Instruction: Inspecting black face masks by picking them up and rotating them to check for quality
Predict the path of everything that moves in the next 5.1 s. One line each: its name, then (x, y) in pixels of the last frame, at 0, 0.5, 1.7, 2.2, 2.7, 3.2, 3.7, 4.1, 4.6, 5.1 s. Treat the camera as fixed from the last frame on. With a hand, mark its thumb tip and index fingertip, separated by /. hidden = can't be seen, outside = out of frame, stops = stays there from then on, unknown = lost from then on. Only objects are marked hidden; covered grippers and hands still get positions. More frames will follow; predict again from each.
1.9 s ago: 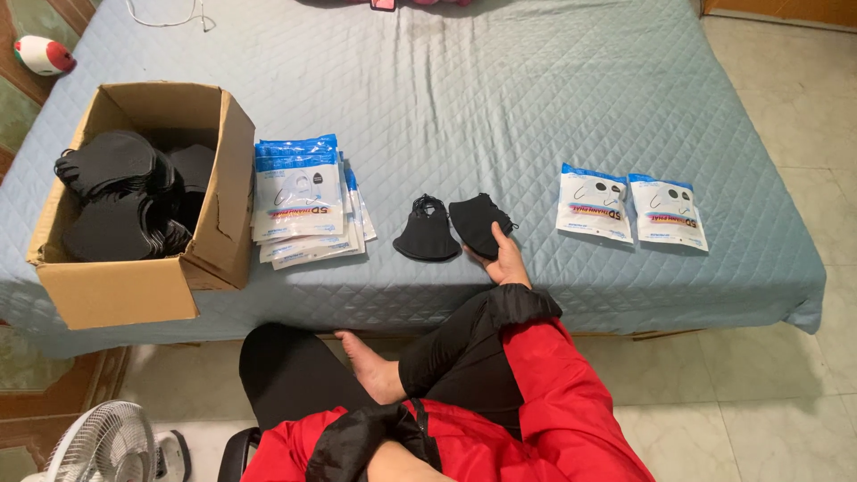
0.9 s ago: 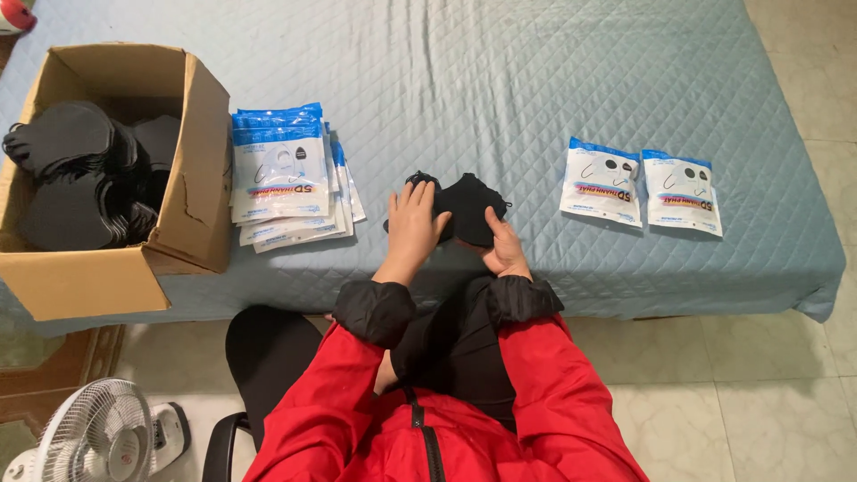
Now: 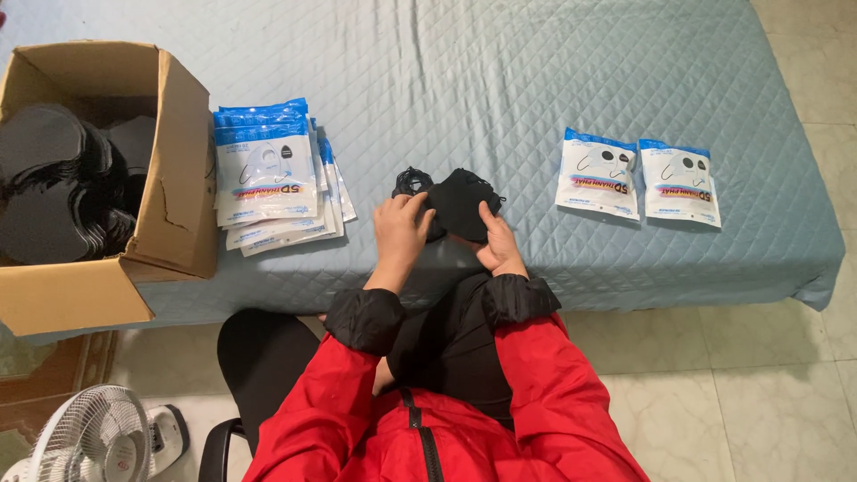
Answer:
bunch of black face masks: (463, 204) (462, 205) (478, 200) (469, 202) (458, 208) (458, 212) (476, 198) (473, 199) (462, 208) (448, 216)
black face mask: hidden hidden hidden hidden hidden (435, 212) (406, 194) (409, 208) (402, 204) (402, 204)
left hand: (431, 211)/(425, 196) (434, 216)/(419, 190) (389, 220)/(388, 207) (389, 223)/(387, 208) (400, 216)/(399, 199) (417, 220)/(415, 216) (386, 209)/(384, 202) (384, 222)/(383, 208) (380, 219)/(379, 205) (410, 219)/(405, 205)
right hand: (480, 202)/(468, 201) (478, 201)/(465, 204) (493, 198)/(488, 200) (480, 201)/(474, 201) (467, 210)/(463, 203) (465, 208)/(462, 202) (492, 196)/(485, 200) (490, 196)/(483, 200) (479, 202)/(467, 202) (458, 214)/(451, 206)

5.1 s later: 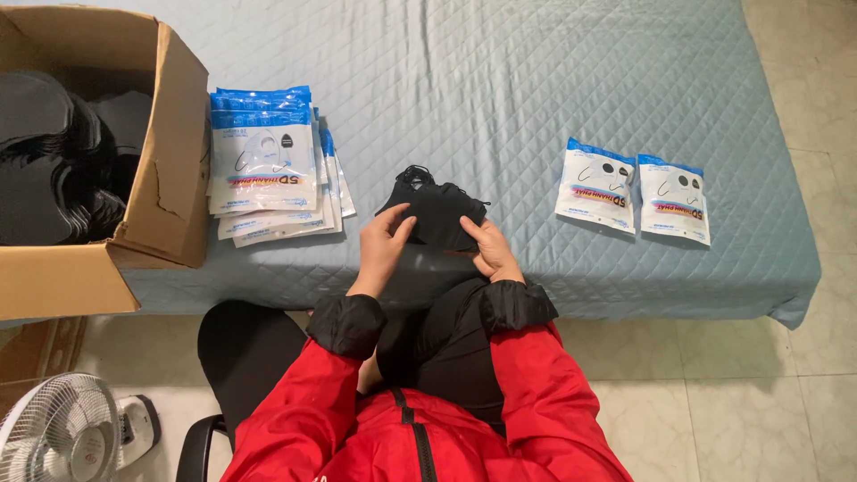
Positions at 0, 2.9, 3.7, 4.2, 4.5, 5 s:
bunch of black face masks: (450, 218) (472, 205) (456, 214) (457, 218) (475, 208) (481, 200)
black face mask: hidden hidden hidden (443, 216) (437, 207) (413, 208)
left hand: (413, 219)/(408, 205) (351, 402)/(361, 455) (426, 233)/(408, 201) (422, 230)/(420, 227) (404, 218)/(404, 212) (387, 219)/(387, 204)
right hand: (460, 217)/(454, 208) (488, 201)/(477, 202) (473, 211)/(459, 212) (466, 211)/(457, 207) (484, 202)/(473, 204) (502, 199)/(490, 205)

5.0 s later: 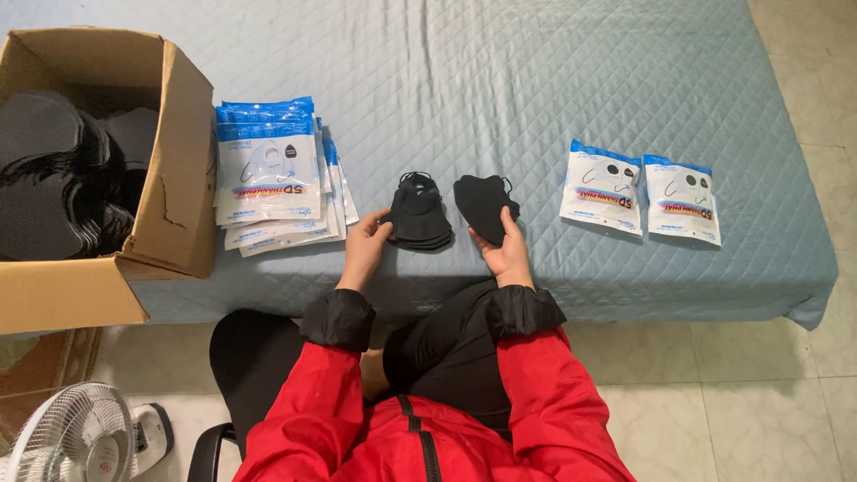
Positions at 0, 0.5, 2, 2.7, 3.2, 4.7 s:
bunch of black face masks: (485, 205) (478, 207) (459, 221) (485, 204) (472, 207) (456, 224)
black face mask: hidden hidden (443, 220) (416, 199) (415, 215) (401, 206)
left hand: (391, 226)/(391, 211) (386, 225)/(387, 210) (421, 232)/(419, 228) (386, 218)/(381, 209) (386, 227)/(383, 211) (419, 230)/(415, 226)
right hand: (506, 203)/(494, 209) (501, 203)/(488, 209) (469, 217)/(458, 212) (498, 206)/(494, 203) (489, 209)/(484, 205) (460, 224)/(451, 218)

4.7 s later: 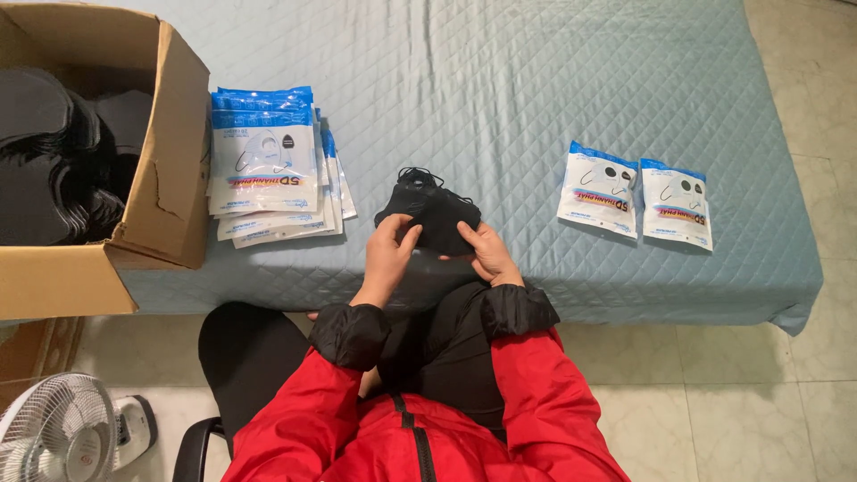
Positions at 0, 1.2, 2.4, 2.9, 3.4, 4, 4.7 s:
bunch of black face masks: (455, 222) (476, 203) (456, 213) (455, 216) (459, 220) (479, 195) (471, 196)
black face mask: (439, 220) (413, 212) (403, 202) (403, 202) hidden hidden hidden
black face mask: hidden hidden hidden hidden (437, 215) (413, 182) (411, 210)
left hand: (418, 227)/(414, 223) (384, 221)/(383, 205) (420, 232)/(412, 200) (424, 230)/(417, 209) (410, 223)/(407, 221) (383, 200)/(376, 195) (380, 221)/(379, 206)
right hand: (458, 223)/(450, 216) (494, 205)/(487, 203) (467, 216)/(461, 209) (464, 218)/(459, 208) (464, 218)/(458, 210) (489, 208)/(491, 202) (486, 210)/(489, 202)

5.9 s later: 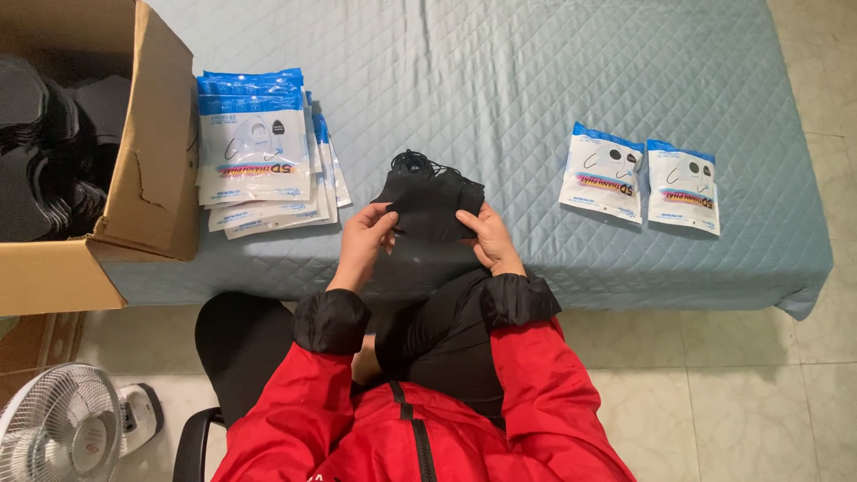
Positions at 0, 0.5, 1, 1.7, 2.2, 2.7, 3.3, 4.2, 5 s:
bunch of black face masks: (459, 204) (479, 190) (474, 192) (449, 205) (450, 203) (455, 206) (472, 190) (450, 203) (452, 211)
black face mask: (427, 206) (407, 192) (407, 197) (399, 190) (399, 190) hidden hidden hidden hidden
black face mask: hidden hidden hidden hidden hidden (430, 204) (407, 198) (403, 199) (399, 189)
left hand: (393, 214)/(395, 207) (376, 203)/(373, 190) (378, 209)/(374, 191) (402, 214)/(396, 188) (419, 218)/(406, 190) (399, 208)/(397, 205) (373, 209)/(372, 197) (381, 209)/(379, 191) (405, 214)/(404, 212)
right hand: (457, 212)/(460, 197) (485, 201)/(492, 193) (483, 201)/(489, 192) (464, 207)/(461, 200) (460, 210)/(458, 199) (463, 207)/(460, 197) (485, 197)/(486, 191) (473, 200)/(460, 197) (464, 206)/(454, 203)

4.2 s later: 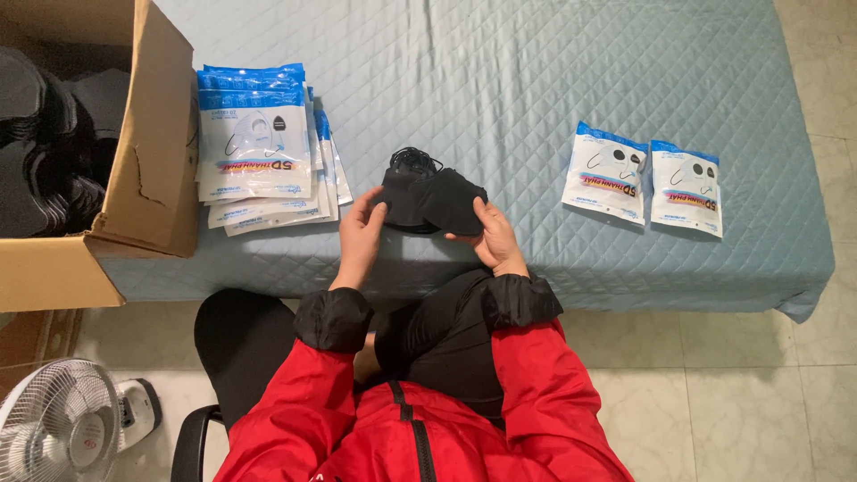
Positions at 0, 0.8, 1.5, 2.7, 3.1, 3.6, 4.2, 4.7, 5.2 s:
bunch of black face masks: (453, 201) (454, 209) (474, 187) (449, 209) (453, 211) (469, 196) (465, 183) (455, 208) (474, 192)
black face mask: hidden (437, 208) (408, 195) (400, 184) (400, 184) hidden hidden hidden hidden
black face mask: hidden hidden hidden (436, 207) (435, 209) (418, 181) (405, 198) hidden hidden
black face mask: hidden hidden hidden hidden hidden hidden hidden (430, 204) (408, 200)
left hand: (382, 207)/(380, 188) (406, 212)/(406, 209) (374, 208)/(374, 195) (414, 210)/(409, 199) (403, 210)/(403, 207) (380, 191)/(377, 187) (373, 208)/(368, 194) (398, 203)/(397, 199) (374, 203)/(368, 191)
right hand: (475, 199)/(462, 195) (466, 204)/(456, 201) (489, 193)/(487, 189) (451, 213)/(449, 203) (457, 207)/(451, 197) (477, 197)/(471, 190) (488, 193)/(487, 186) (463, 203)/(460, 196) (493, 193)/(492, 185)

